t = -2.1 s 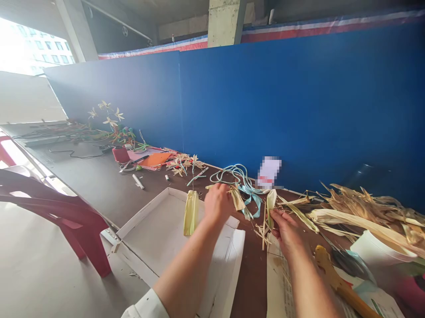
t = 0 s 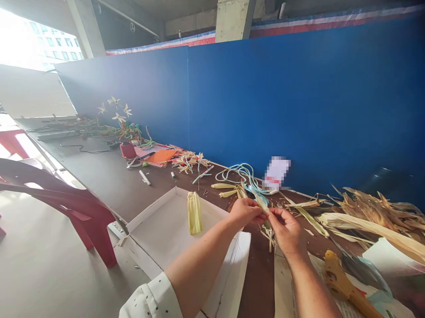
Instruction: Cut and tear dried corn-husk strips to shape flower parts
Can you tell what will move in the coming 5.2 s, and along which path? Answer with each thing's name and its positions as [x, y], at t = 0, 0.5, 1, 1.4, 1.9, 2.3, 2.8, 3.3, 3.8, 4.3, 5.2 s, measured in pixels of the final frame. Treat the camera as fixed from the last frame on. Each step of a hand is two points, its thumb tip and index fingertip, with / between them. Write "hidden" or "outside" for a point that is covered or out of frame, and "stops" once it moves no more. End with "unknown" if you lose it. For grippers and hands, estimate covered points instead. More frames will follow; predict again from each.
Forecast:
pale dried corn-husk piece: [263, 206] [263, 207] [270, 209] [265, 207] [261, 209] [268, 209] [267, 210] [272, 207] [272, 205] [271, 205] [265, 208]
left hand: [262, 212]/[264, 210] [262, 212]/[261, 208] [263, 211]/[264, 210] [266, 211]/[263, 212] [262, 213]/[265, 212] [271, 211]/[261, 211] [262, 212]/[262, 212] [269, 215]/[265, 215] [266, 222]/[265, 220] [265, 223]/[264, 220] [256, 213]/[258, 215]

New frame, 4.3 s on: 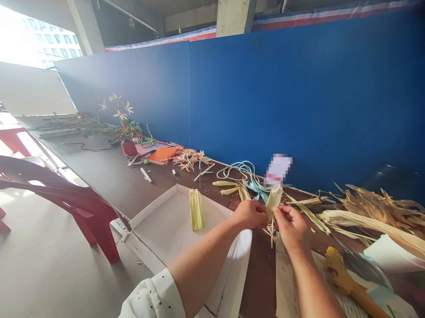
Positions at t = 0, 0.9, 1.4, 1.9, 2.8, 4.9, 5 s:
pale dried corn-husk piece: [273, 202] [267, 205] [272, 202] [270, 201] [269, 212] hidden [290, 214]
left hand: [267, 220]/[266, 217] [257, 210]/[260, 212] [268, 209]/[263, 210] [263, 207]/[263, 213] [263, 215]/[265, 217] [267, 207]/[262, 207] [267, 207]/[263, 208]
right hand: [273, 206]/[276, 209] [267, 209]/[269, 210] [270, 207]/[274, 209] [268, 207]/[271, 209] [266, 210]/[268, 215] unknown

